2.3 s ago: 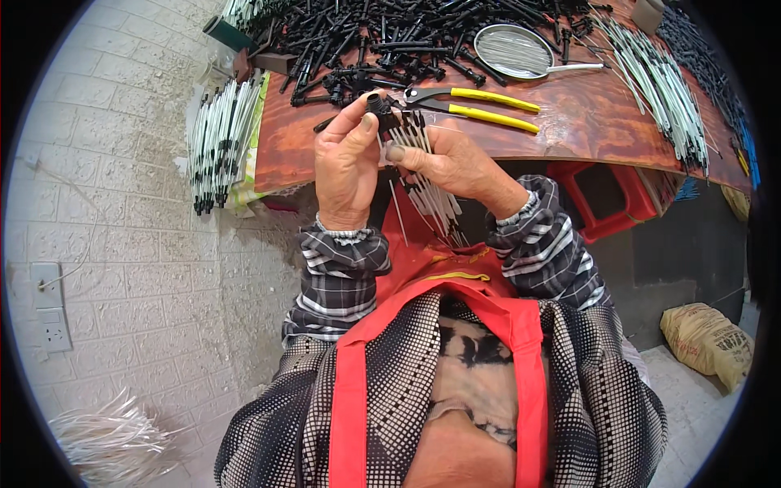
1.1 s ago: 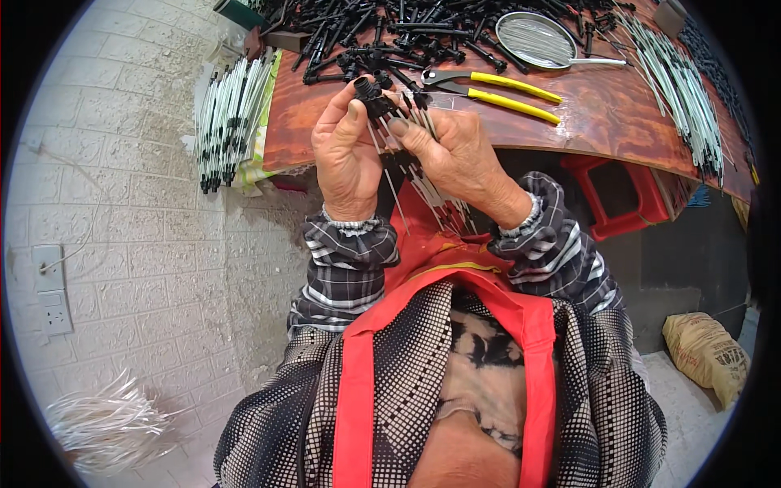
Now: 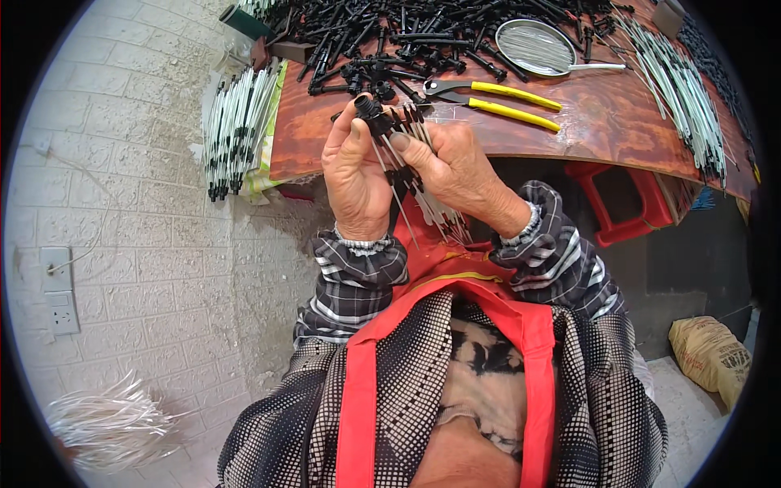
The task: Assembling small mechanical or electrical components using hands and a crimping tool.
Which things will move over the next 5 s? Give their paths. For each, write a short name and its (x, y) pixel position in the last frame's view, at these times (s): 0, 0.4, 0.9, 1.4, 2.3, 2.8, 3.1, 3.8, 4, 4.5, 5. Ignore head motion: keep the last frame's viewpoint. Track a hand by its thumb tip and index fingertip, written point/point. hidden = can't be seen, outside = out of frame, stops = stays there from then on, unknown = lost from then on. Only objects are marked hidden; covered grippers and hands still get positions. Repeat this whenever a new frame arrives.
left hand: (345, 124)/(357, 101) (349, 125)/(355, 101) (352, 119)/(356, 98) (355, 119)/(360, 94) (357, 112)/(367, 88) (353, 116)/(363, 89) (348, 116)/(358, 89) (349, 121)/(362, 92) (348, 120)/(361, 91) (347, 122)/(360, 93) (351, 116)/(361, 90)

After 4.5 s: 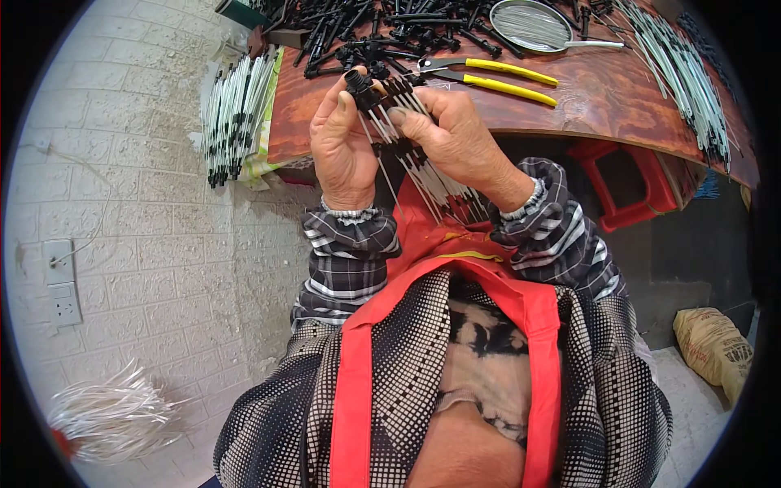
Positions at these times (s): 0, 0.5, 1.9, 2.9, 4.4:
umbrella rib bundle with black hub: (409, 150) (413, 148) (408, 156) (425, 129) (411, 133)
left hand: (338, 98)/(352, 70) (343, 93)/(353, 67) (331, 109)/(358, 81) (360, 63)/(365, 46) (355, 70)/(345, 58)
right hand: (394, 115)/(401, 125) (400, 117)/(397, 126) (385, 129)/(395, 147) (397, 92)/(404, 112) (401, 96)/(415, 101)

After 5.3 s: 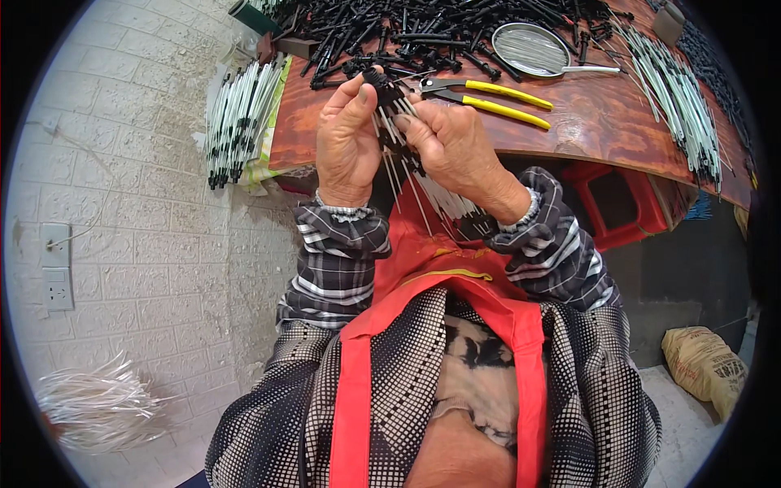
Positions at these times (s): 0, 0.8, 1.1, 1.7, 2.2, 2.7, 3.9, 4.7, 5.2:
umbrella rib bundle with black hub: (415, 155) (416, 155) (415, 153) (403, 148) (407, 154) (403, 147) (406, 152) (406, 157) (403, 177)
left hand: (368, 88)/(377, 73) (361, 82)/(374, 68) (360, 81)/(372, 67) (352, 81)/(372, 69) (355, 84)/(380, 72) (359, 87)/(386, 74) (357, 92)/(378, 81) (361, 106)/(387, 92) (356, 153)/(393, 127)
right hand: (402, 122)/(414, 129) (397, 122)/(393, 118) (398, 120)/(385, 104) (403, 118)/(405, 105) (401, 121)/(404, 115) (404, 127)/(415, 124) (401, 123)/(409, 117) (406, 134)/(397, 116) (404, 159)/(416, 158)

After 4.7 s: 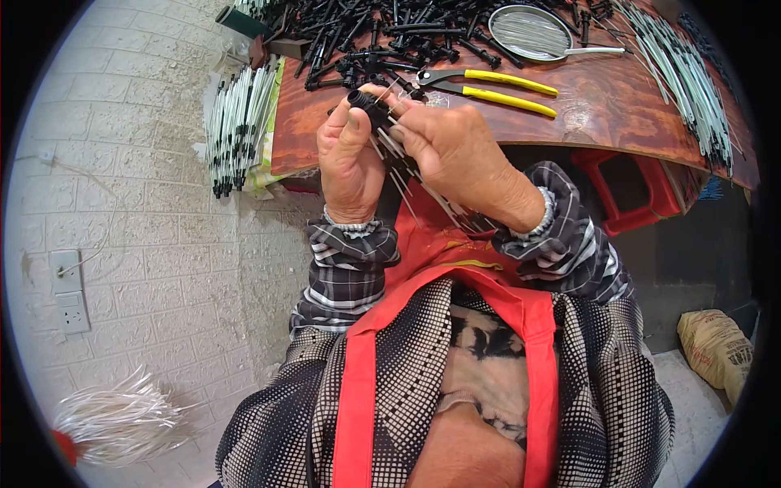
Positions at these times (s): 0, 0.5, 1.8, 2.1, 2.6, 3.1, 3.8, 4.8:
umbrella rib bundle with black hub: (405, 159) (403, 180) (413, 201) (408, 214) (397, 193) (395, 189) (398, 192) (399, 179)
left hand: (352, 110)/(379, 91) (350, 162)/(387, 129) (335, 174)/(405, 144) (330, 188)/(408, 141) (321, 171)/(394, 132) (321, 163)/(390, 130) (329, 162)/(399, 136) (304, 146)/(370, 116)
right hand: (403, 134)/(392, 116) (403, 160)/(416, 158) (410, 192)/(406, 165) (406, 204)/(403, 178) (404, 184)/(393, 162) (407, 166)/(395, 152) (409, 171)/(401, 157) (397, 148)/(388, 142)

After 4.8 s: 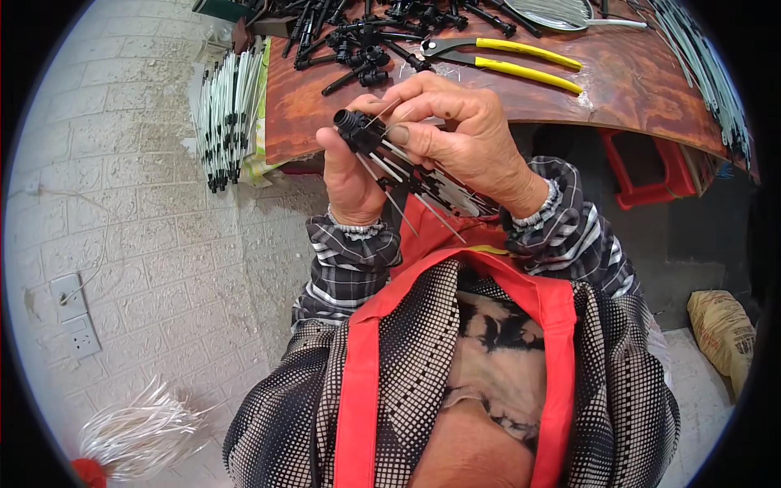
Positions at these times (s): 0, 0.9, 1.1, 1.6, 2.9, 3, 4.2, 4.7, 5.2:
left hand: (294, 139)/(370, 96) (313, 141)/(388, 104) (314, 143)/(391, 109) (319, 144)/(390, 108) (313, 152)/(388, 114) (316, 150)/(390, 113) (327, 135)/(390, 107) (330, 130)/(389, 105) (342, 142)/(404, 118)
right hand: (404, 132)/(392, 126) (405, 143)/(393, 121) (402, 145)/(390, 124) (399, 142)/(400, 125) (401, 142)/(397, 137) (401, 142)/(398, 138) (412, 150)/(426, 143) (411, 153)/(416, 140) (434, 156)/(413, 140)

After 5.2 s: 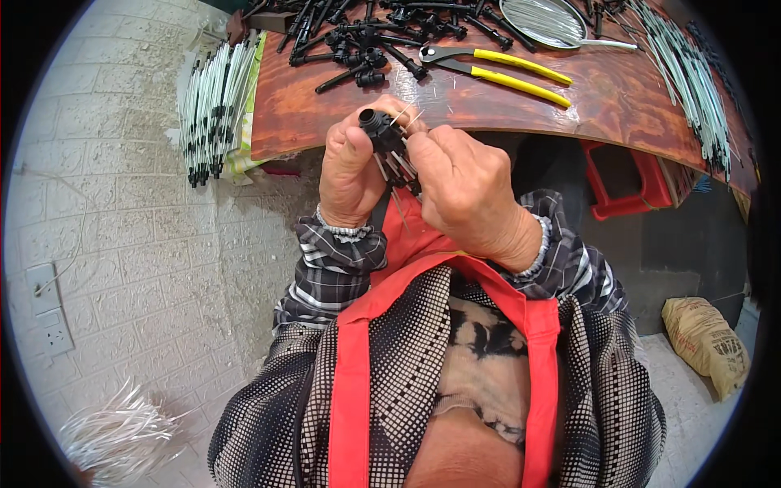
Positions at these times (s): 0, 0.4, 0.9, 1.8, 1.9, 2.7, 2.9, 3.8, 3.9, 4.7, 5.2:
umbrella rib bundle with black hub: (400, 165) (401, 172) (413, 176) (416, 171) (415, 168) (393, 171) (398, 166) (407, 170) (407, 169) (404, 169) (388, 165)
yellow-handled pliers: (492, 67) (492, 67) (492, 67) (492, 67) (492, 67) (513, 83) (509, 153) (506, 113) (505, 112) (506, 109) (472, 118)
left hand: (345, 135)/(404, 118) (332, 144)/(401, 128) (340, 141)/(407, 130) (360, 139)/(415, 114) (360, 138)/(413, 112) (337, 136)/(391, 112) (339, 125)/(391, 103) (354, 126)/(402, 90) (354, 127)/(402, 92) (349, 122)/(399, 89) (326, 114)/(368, 89)
right hand: (430, 157)/(414, 140) (420, 159)/(419, 154) (426, 154)/(423, 151) (427, 158)/(435, 149) (425, 156)/(433, 147) (518, 99)/(505, 86) (514, 174)/(489, 141) (521, 108)/(484, 58) (520, 105)/(482, 55) (513, 95)/(485, 56) (484, 116)/(471, 90)

